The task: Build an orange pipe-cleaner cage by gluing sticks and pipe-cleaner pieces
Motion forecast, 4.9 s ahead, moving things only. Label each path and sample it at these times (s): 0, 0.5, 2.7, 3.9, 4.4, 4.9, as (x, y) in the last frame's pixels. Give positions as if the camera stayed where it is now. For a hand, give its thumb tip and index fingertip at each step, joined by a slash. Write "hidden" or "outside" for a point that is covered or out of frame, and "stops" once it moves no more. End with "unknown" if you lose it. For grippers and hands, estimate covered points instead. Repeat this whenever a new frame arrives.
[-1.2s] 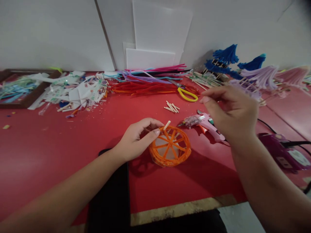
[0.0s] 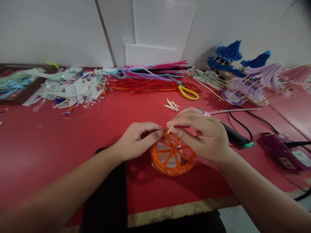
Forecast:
orange pipe-cleaner cage: (173, 153) (173, 153) (169, 148) stops
pink hot glue gun: (207, 115) (207, 115) (222, 109) (219, 111) (216, 111) (231, 111)
short wooden stick: (171, 129) (171, 129) (164, 127) stops
left hand: (164, 132)/(168, 138) (163, 133)/(167, 130) (158, 129)/(163, 127) (254, 152)/(274, 179) (249, 150)/(263, 170) unknown
right hand: (171, 128)/(165, 129) (197, 115)/(191, 108) (214, 119)/(207, 117) (208, 116)/(207, 106) (208, 114)/(201, 106) (216, 122)/(215, 119)

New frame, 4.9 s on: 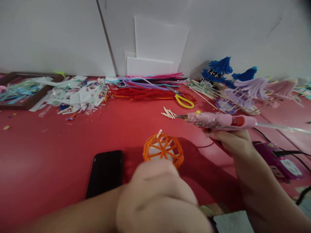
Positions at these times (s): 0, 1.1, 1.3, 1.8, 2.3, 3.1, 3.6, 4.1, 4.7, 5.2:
pink hot glue gun: (220, 121) (199, 133) (197, 133) (193, 134) (190, 134) (188, 125) (200, 112) (193, 123) (196, 123) (196, 123)
short wooden stick: (159, 134) (151, 136) stops
right hand: (208, 131)/(208, 128) (200, 139)/(203, 145) unknown

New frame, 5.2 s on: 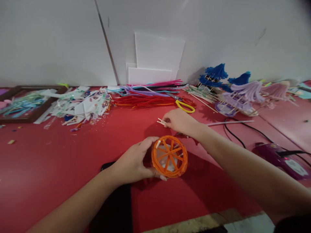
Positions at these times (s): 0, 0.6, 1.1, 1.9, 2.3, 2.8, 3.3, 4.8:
short wooden stick: hidden (169, 118) (171, 135) (168, 137) stops
left hand: (168, 183)/(164, 143) (169, 182)/(165, 144) (171, 184)/(167, 145) (171, 184)/(167, 144) (171, 184)/(168, 141) (170, 184)/(168, 143) stops
right hand: (165, 125)/(165, 126) (167, 119)/(164, 111) (173, 134)/(170, 131) (171, 136)/(166, 134) stops

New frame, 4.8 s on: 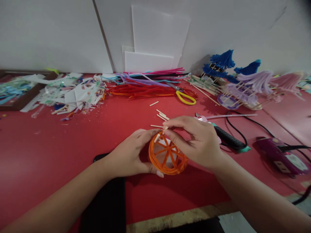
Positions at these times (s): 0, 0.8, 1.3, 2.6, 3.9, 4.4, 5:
pink hot glue gun: (203, 120) hidden hidden hidden (224, 123) (211, 140) (206, 143)
short wooden stick: (157, 138) (155, 141) (155, 143) (156, 141) (154, 146) (154, 152) (154, 152)
short wooden stick: (165, 131) (164, 132) (164, 133) (162, 131) (158, 133) (154, 137) (154, 137)
left hand: (166, 176)/(167, 135) (163, 185)/(166, 142) (163, 188)/(165, 147) (161, 178)/(163, 130) (161, 179)/(162, 131) (162, 171)/(164, 131) (163, 171)/(164, 134)
right hand: (169, 130)/(164, 127) (162, 118)/(162, 108) (159, 115)/(161, 117) unknown

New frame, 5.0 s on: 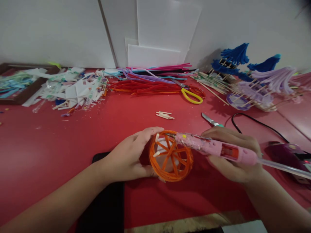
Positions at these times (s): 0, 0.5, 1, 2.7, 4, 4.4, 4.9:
orange pipe-cleaner cage: (171, 156) (171, 156) (171, 156) (171, 156) (171, 158) (172, 157) (175, 171)
pink hot glue gun: (214, 148) (213, 148) (213, 148) hidden (207, 119) stops
short wooden stick: (156, 154) (157, 154) (157, 154) (156, 154) (156, 154) (157, 153) (163, 183)
short wooden stick: (157, 138) (157, 138) (157, 138) (157, 138) (157, 138) (159, 137) (166, 160)
left hand: (165, 175)/(168, 135) (166, 175)/(169, 135) (164, 174)/(168, 135) (165, 175)/(168, 136) (163, 178)/(165, 134) (162, 172)/(160, 141) (168, 185)/(167, 148)

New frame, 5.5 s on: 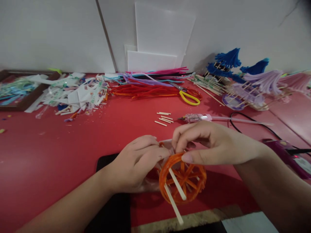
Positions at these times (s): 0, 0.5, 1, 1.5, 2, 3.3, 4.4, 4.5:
orange pipe-cleaner cage: (180, 176) (177, 170) stops
short wooden stick: (173, 205) (163, 164) (164, 162) (163, 166) stops
short wooden stick: (177, 184) (168, 148) stops
short wooden stick: (161, 124) (161, 124) (161, 124) (162, 120) (188, 137) (182, 149) stops
left hand: (174, 189)/(173, 158) (167, 179)/(171, 149) (162, 179)/(171, 151) (164, 181)/(167, 150) (166, 184)/(168, 147) (169, 186)/(173, 148) (170, 187)/(175, 148) (169, 187)/(175, 149)
right hand: (181, 160)/(180, 161) (173, 143)/(178, 148) (171, 120)/(168, 122) (167, 123)/(163, 123) (187, 136)/(190, 126) (183, 145)/(179, 147) stops

